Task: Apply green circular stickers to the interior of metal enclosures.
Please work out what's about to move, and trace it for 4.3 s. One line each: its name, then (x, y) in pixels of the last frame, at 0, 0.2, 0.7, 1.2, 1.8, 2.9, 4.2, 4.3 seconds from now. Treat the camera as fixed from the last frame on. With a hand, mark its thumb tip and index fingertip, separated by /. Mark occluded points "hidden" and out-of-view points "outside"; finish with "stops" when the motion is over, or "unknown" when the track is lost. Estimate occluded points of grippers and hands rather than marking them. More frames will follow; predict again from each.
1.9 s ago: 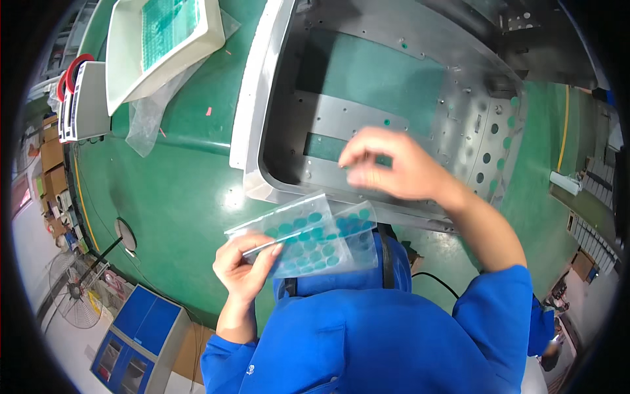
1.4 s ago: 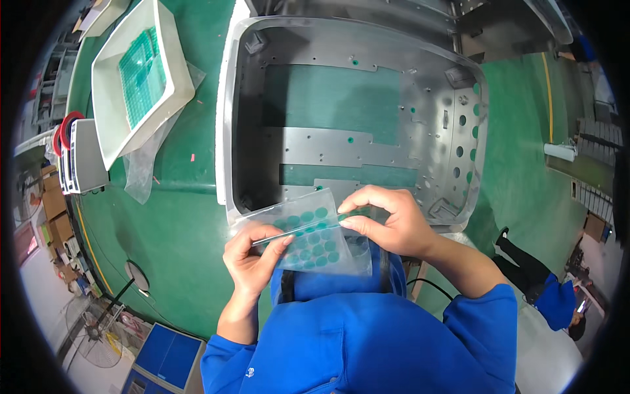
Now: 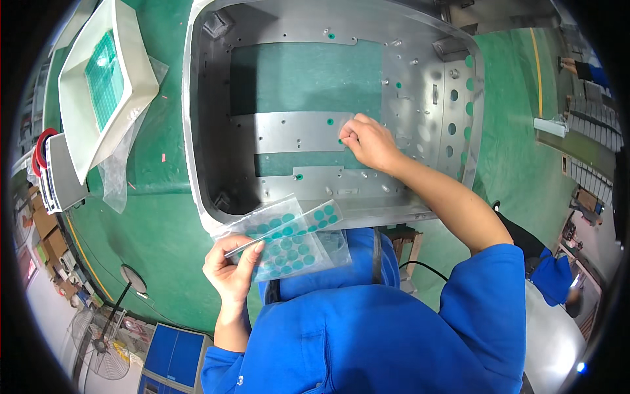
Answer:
clear sheets of green dot stickers: (293, 242) (295, 243) (299, 244) (301, 245) (287, 215) (305, 139) (455, 282) (479, 283)
right hand: (349, 140)/(348, 139) (348, 140)/(347, 139) (347, 141)/(346, 139) (346, 141)/(345, 135) (353, 118)/(354, 98) (376, 104)/(382, 100) (395, 388)/outside outside

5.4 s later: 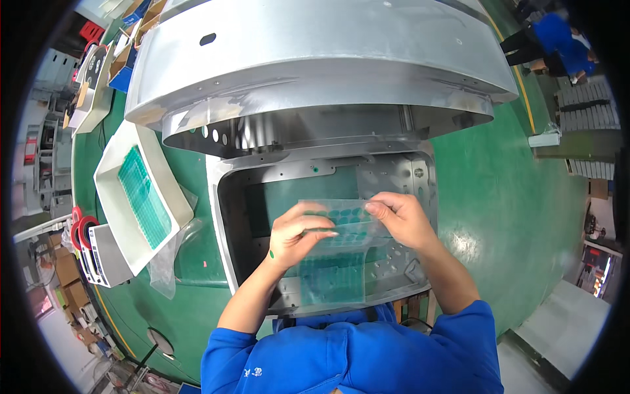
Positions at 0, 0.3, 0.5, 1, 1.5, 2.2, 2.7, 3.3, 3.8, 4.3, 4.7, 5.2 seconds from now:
clear sheets of green dot stickers: (337, 241) (351, 231) (352, 235) (342, 231) (343, 215) (346, 211) (342, 223) (334, 235) (333, 235) (334, 235) (334, 231) (303, 241)
green round sticker: (272, 254) (271, 254) (271, 257) (270, 242) (277, 226) (281, 221) (275, 232) (273, 243) (274, 243) (273, 243) (269, 245) (241, 272)
left hand: (333, 232)/(331, 224) (337, 232)/(336, 225) (333, 231)/(332, 224) (330, 217)/(328, 209) (335, 204)/(332, 196) (338, 200)/(336, 193) (327, 212)/(323, 206) (319, 222)/(315, 218) (319, 223)/(315, 217) (319, 223)/(314, 217) (317, 223)/(312, 216) (288, 241)/(284, 232)
right hand: (365, 211)/(364, 208) (368, 216)/(365, 209) (372, 218)/(368, 213) (371, 205)/(371, 197) (374, 190)/(376, 181) (378, 191)/(377, 184) (399, 143)/(398, 141) (393, 148)/(392, 146) (393, 147)/(393, 144) (392, 147)/(393, 145) (391, 144)/(395, 137) (312, 222)/(311, 214)

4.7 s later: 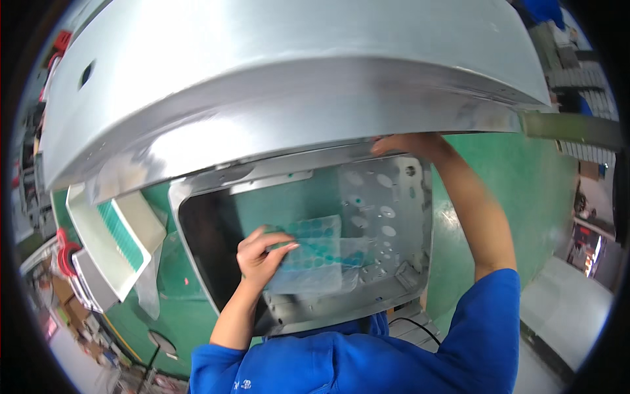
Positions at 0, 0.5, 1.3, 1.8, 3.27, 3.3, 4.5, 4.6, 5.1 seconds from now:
clear sheets of green dot stickers: (315, 254) (278, 277) (254, 262) (257, 262) (236, 351) (235, 352) (211, 278) (209, 289) (237, 267)
metal enclosure with rectangular cutouts: (303, 238) (303, 238) (303, 238) (303, 238) (303, 238) (303, 238) (323, 201) (321, 216) (316, 216)
green round sticker: (243, 277) (218, 310) (207, 298) (207, 297) hidden hidden hidden hidden hidden
left hand: (295, 246)/(288, 239) (263, 273)/(255, 268) (243, 258)/(234, 252) (245, 261)/(237, 253) (195, 358)/(190, 356) (188, 365)/(184, 363) (143, 292)/(147, 285) (152, 302)/(151, 295) (207, 280)/(203, 273)
right hand: (379, 144)/(384, 134) (286, 257)/(283, 248) (242, 169)/(244, 167) (238, 169)/(239, 165) (260, 183)/(259, 172) (274, 203)/(272, 190) (453, 221)/(439, 202) (460, 219)/(439, 206) (452, 205)/(443, 191)

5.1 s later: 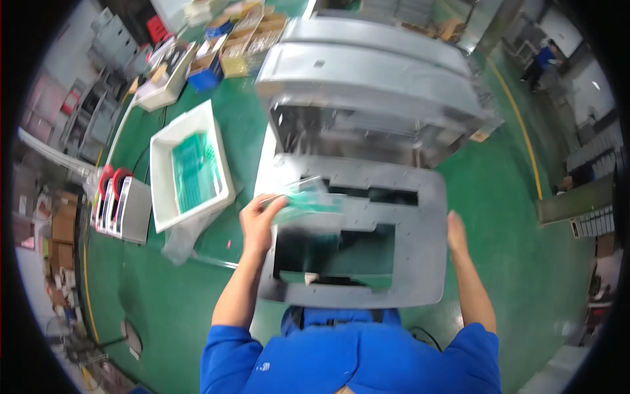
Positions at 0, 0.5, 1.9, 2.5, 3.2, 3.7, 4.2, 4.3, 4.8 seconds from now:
clear sheets of green dot stickers: (307, 202) (344, 242) (328, 239) (331, 240) (324, 246) (345, 253) (346, 250) (346, 248) (350, 252)
green round sticker: hidden (287, 253) (276, 254) (278, 254) (276, 264) (296, 261) stops
green round sticker: hidden (346, 227) (338, 172) stops
left hand: (282, 203)/(279, 201) (336, 232)/(334, 230) (312, 225)/(308, 228) (315, 226)/(312, 229) (317, 237)/(312, 237) (340, 242)/(337, 242) (342, 236)/(338, 238) stops
right hand: (450, 209)/(446, 211) (354, 229)/(352, 218) (344, 172)/(345, 170) (344, 171)/(345, 171) (339, 231)/(337, 226) (362, 236)/(361, 233) (362, 235)/(360, 230) (362, 236)/(360, 230) (374, 204)/(374, 204)

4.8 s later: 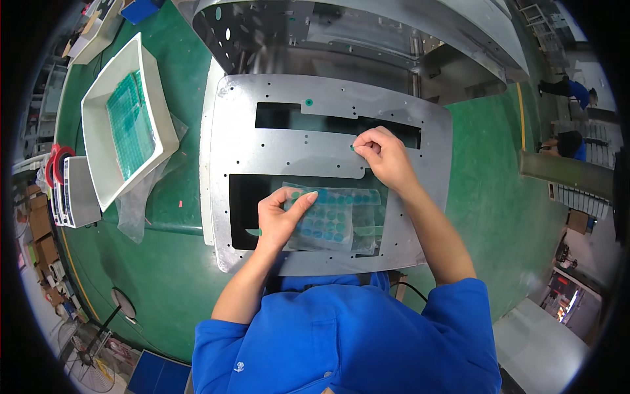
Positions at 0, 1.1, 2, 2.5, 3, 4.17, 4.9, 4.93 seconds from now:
clear sheets of green dot stickers: (329, 217) (331, 217) (265, 224) (296, 220) (291, 220) (304, 300) (332, 285) (332, 285)
green round sticker: (260, 232) (262, 233) (314, 188) (340, 164) stops
green round sticker: hidden hidden hidden hidden hidden (301, 284) (399, 209) (399, 209)
left hand: (313, 196)/(308, 199) (315, 197)/(311, 201) (338, 217)/(329, 213) (280, 202)/(272, 203) (269, 203)/(263, 206) (292, 285)/(288, 281) (319, 260)/(313, 260) (319, 260)/(313, 259)
right hand: (360, 149)/(361, 148) (357, 148)/(359, 145) (317, 239)/(319, 237) (347, 164)/(347, 164) (347, 163)/(346, 165) (312, 281)/(310, 274) (403, 211)/(404, 209) (403, 211)/(404, 208)

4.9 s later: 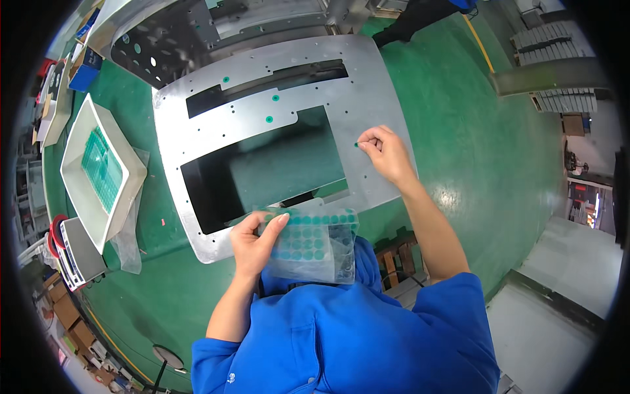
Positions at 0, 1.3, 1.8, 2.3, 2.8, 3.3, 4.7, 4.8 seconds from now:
clear sheets of green dot stickers: (309, 241) (305, 234) (288, 247) (267, 302) (263, 293) (269, 289) (250, 306) (245, 306)
green round sticker: hidden hidden hidden (293, 268) (307, 200) (306, 199) (288, 221) (288, 221)
left hand: (283, 218)/(280, 220) (275, 212)/(273, 217) (264, 246)/(256, 240) (249, 297)/(241, 294) (236, 287)/(231, 285) (241, 284)/(236, 281) (230, 294)/(229, 292) (225, 294)/(226, 293)
right hand: (363, 146)/(363, 143) (362, 147)/(364, 141) (322, 214)/(318, 202) (299, 271)/(295, 265) (313, 204)/(313, 202) (309, 201)/(311, 200) (235, 290)/(228, 283) (230, 288)/(227, 284)

